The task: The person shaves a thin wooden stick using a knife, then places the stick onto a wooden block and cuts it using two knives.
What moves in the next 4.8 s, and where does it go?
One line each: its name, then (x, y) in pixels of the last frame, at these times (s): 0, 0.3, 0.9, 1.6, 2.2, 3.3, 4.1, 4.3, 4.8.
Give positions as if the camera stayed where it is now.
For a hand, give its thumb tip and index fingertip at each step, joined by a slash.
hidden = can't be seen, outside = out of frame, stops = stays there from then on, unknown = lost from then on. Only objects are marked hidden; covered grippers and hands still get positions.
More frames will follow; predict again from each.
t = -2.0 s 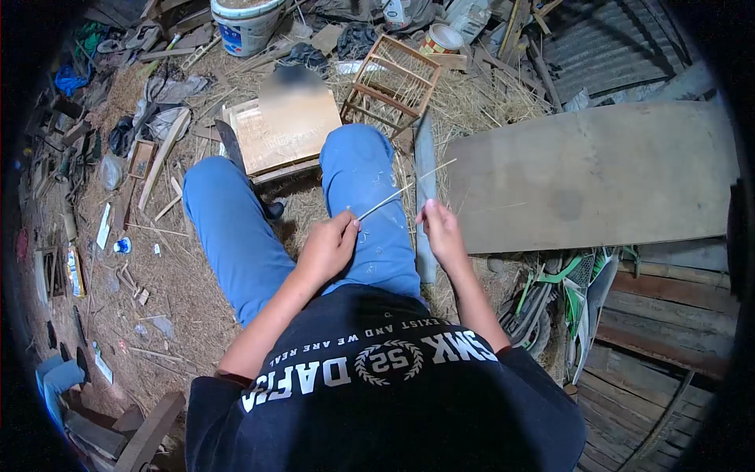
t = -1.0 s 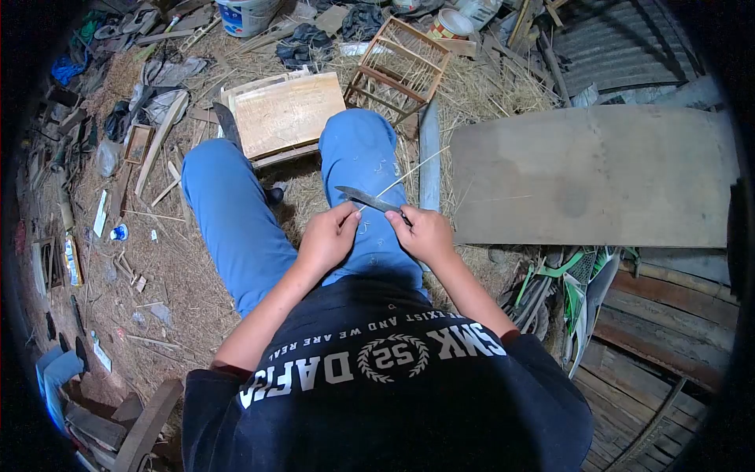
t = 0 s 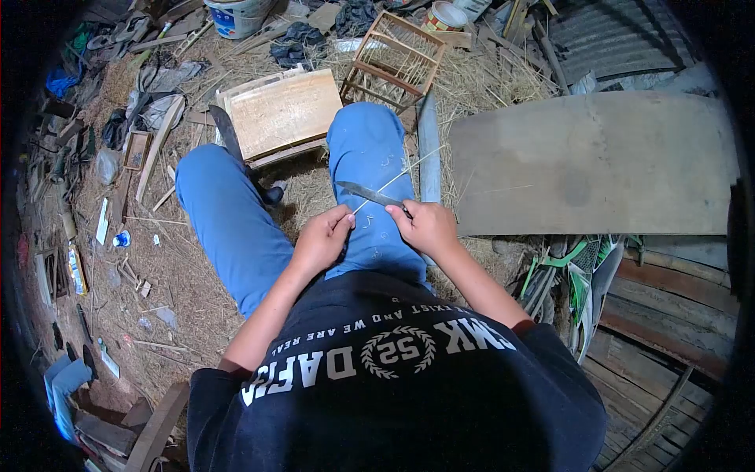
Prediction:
thin wooden stick: (398, 178) (388, 186) (356, 213) (352, 195) (375, 182) (384, 190) (408, 177) (395, 189) (339, 213)
small knife with black handle: (376, 197) (377, 196) (377, 197) (385, 197) (379, 196) (389, 195) (382, 200) (386, 199) (392, 194)
left hand: (351, 217)/(347, 225) (341, 227)/(340, 235) (311, 260)/(311, 268) (313, 251)/(317, 262) (333, 233)/(335, 242) (338, 234)/(336, 238) (364, 220)/(364, 226) (352, 231)/(351, 238) (299, 265)/(302, 276)
right hand: (388, 210)/(410, 219) (389, 210)/(411, 220) (388, 210)/(409, 221) (399, 210)/(407, 221) (393, 210)/(414, 223) (400, 211)/(418, 225) (397, 214)/(414, 225) (398, 213)/(416, 224) (406, 207)/(410, 217)

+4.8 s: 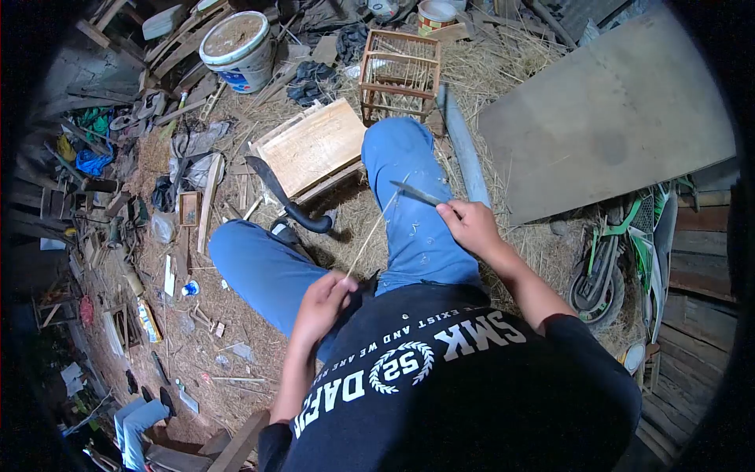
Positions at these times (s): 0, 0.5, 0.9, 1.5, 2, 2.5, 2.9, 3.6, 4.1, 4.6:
thin wooden stick: (376, 225) (417, 194) (355, 237) (420, 185) (370, 232) (427, 181) (356, 245) (351, 183) (325, 156) (324, 119)
small knife with black handle: (423, 197) (419, 201) (426, 191) (416, 203) (425, 194) (415, 203) (428, 190) (376, 91) (345, 62) (354, 33)
left hand: (348, 280)/(353, 289) (381, 242)/(382, 253) (327, 295)/(333, 304) (387, 233)/(386, 241) (341, 283)/(343, 288) (396, 226)/(395, 235) (330, 297)/(334, 307) (338, 256)/(353, 264) (318, 251)/(328, 252) (316, 220)/(322, 217)
right hand: (438, 206)/(448, 216) (431, 213)/(454, 221) (437, 205)/(450, 217) (430, 215)/(452, 222) (437, 202)/(450, 217) (431, 214)/(453, 222) (440, 202)/(456, 215) (363, 125)/(366, 136) (332, 108)/(335, 121) (331, 80)/(334, 93)

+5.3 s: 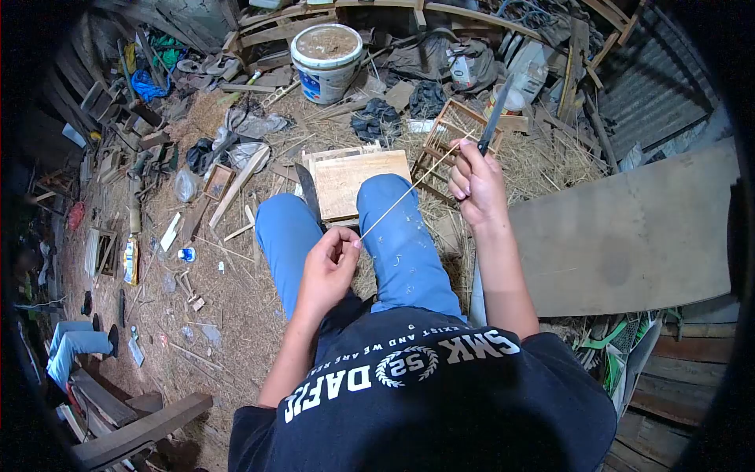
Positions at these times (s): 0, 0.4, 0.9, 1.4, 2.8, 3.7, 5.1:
thin wooden stick: (415, 186) (270, 136) (256, 206) (259, 205) (357, 204) (334, 173) (352, 198)
small knife with black handle: (493, 120) (465, 127) (382, 184) (381, 186) (380, 188) (389, 196) (337, 210)
left hand: (357, 243)/(357, 244) (314, 208)/(318, 206) (299, 216)/(301, 215) (314, 215)/(315, 214) (321, 208)/(321, 210) (300, 184)/(297, 187) (318, 210)/(318, 214)
right hand: (464, 141)/(454, 146) (440, 151)/(428, 155) (367, 216)/(364, 224) (358, 214)/(363, 218) (382, 197)/(383, 209) (390, 207)/(393, 220) (343, 220)/(353, 232)

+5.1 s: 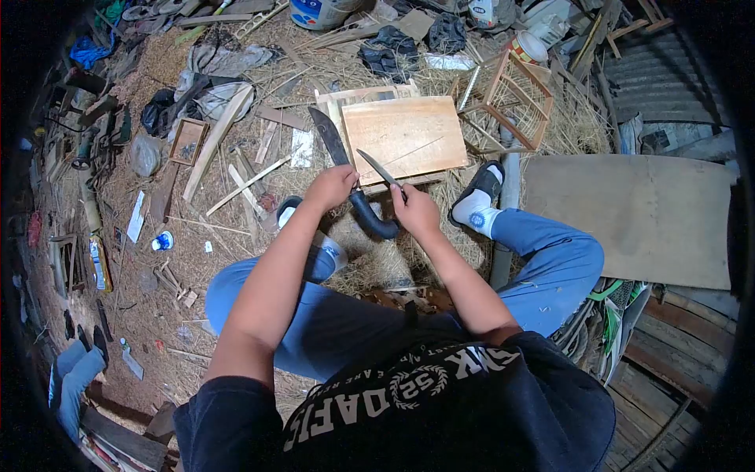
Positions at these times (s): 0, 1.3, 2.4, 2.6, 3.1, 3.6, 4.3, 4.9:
thin wooden stick: (401, 157) (466, 157) (465, 159) (452, 162) (401, 165) (402, 158) stops
small knife with black handle: (382, 172) (528, 149) (524, 150) (503, 149) (429, 143) (385, 168) (397, 165) (386, 179)
left hand: (357, 174)/(352, 178) (411, 165)/(404, 163) (405, 174)/(400, 168) (395, 182)/(391, 178) (355, 182)/(353, 180) stops
right hand: (394, 188)/(403, 200) (491, 155)/(483, 155) (484, 155)/(477, 156) (468, 158)/(462, 160) (411, 158)/(409, 163) (397, 183)/(401, 196) (407, 180)/(416, 195) (401, 191)/(415, 204)

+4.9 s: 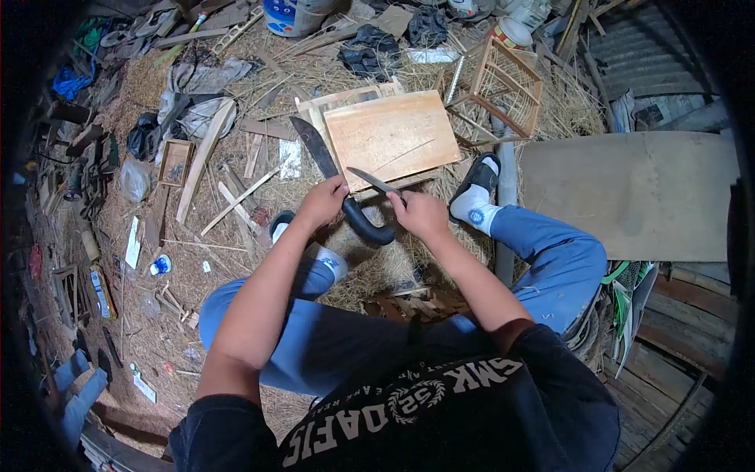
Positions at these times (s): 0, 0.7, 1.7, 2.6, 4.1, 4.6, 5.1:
small knife with black handle: (376, 183) (410, 159) (439, 162) (386, 170) (378, 182) (387, 176) (409, 173)
right hand: (392, 194)/(408, 206) (423, 173)/(430, 189) (444, 176)/(445, 192) (399, 182)/(406, 195) (393, 193)/(407, 205) (402, 189)/(419, 202) (421, 184)/(432, 201)

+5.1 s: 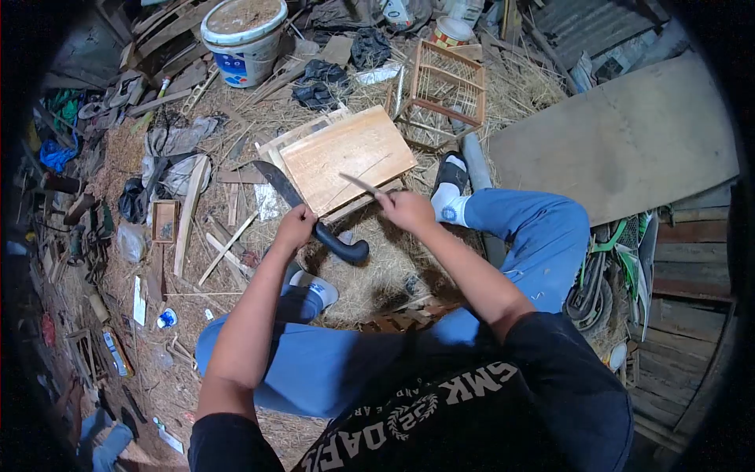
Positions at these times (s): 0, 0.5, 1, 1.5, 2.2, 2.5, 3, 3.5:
small knife with black handle: (367, 188) (372, 188) (392, 170) (395, 164) (362, 181) (337, 199) (347, 187) (382, 171)
right hand: (379, 195)/(397, 210) (385, 195)/(401, 205) (401, 188)/(411, 199) (399, 181)/(413, 195) (374, 188)/(392, 198) (352, 203)/(372, 215) (364, 195)/(383, 210) (389, 177)/(402, 193)

